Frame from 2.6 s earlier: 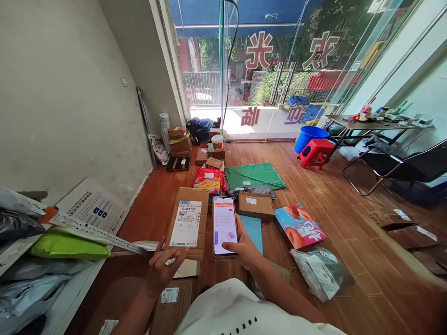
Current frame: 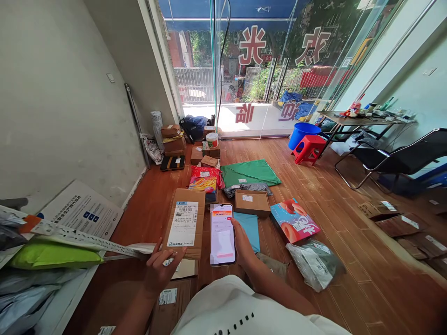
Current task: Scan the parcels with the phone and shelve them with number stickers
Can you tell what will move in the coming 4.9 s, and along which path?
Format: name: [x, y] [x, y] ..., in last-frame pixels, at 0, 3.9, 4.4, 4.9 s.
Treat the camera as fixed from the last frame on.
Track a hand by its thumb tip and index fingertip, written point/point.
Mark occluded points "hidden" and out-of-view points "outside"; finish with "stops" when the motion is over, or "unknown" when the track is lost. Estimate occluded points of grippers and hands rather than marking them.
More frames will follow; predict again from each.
smartphone: [222, 234] [157, 231] [189, 240] [186, 249]
flat taped cardboard box with barcode label: hidden hidden [123, 224] [132, 229]
right hand: [230, 219]/[224, 219] [162, 213]/[160, 216] [192, 214]/[188, 220] [193, 241]/[185, 233]

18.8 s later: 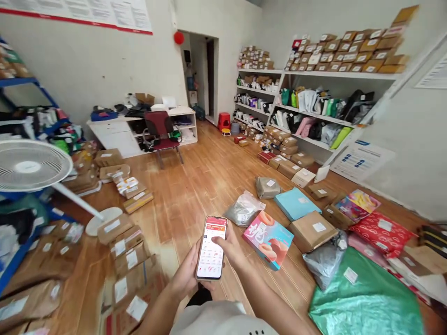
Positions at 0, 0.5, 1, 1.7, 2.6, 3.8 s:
smartphone: [212, 248] [229, 149] [236, 125] [254, 109] [286, 103] [325, 110]
right hand: [214, 237]/[218, 224] [230, 152]/[231, 148] [239, 120]/[238, 122] [255, 109]/[256, 108] [286, 103]/[288, 102] [330, 108]/[326, 109]

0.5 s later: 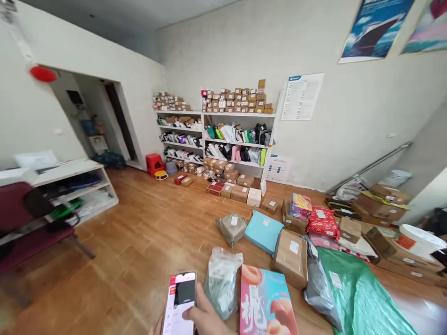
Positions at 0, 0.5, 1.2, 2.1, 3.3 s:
smartphone: [180, 305] [172, 194] [188, 157] [216, 142] [247, 142]
right hand: [184, 320]/[181, 291] [176, 187]/[175, 188] [190, 157]/[190, 155] [216, 142]/[217, 141] [250, 141]/[247, 142]

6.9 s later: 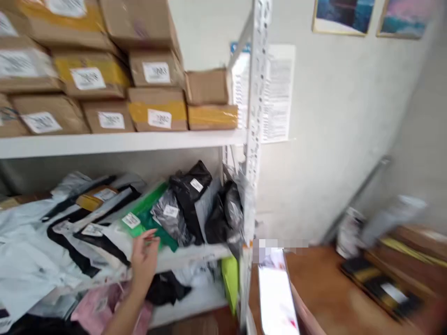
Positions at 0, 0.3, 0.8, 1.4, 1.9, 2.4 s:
smartphone: [277, 293] outside outside hidden hidden hidden
left hand: [158, 239]/[155, 232] outside outside unknown
right hand: [297, 297]/[283, 268] outside outside unknown

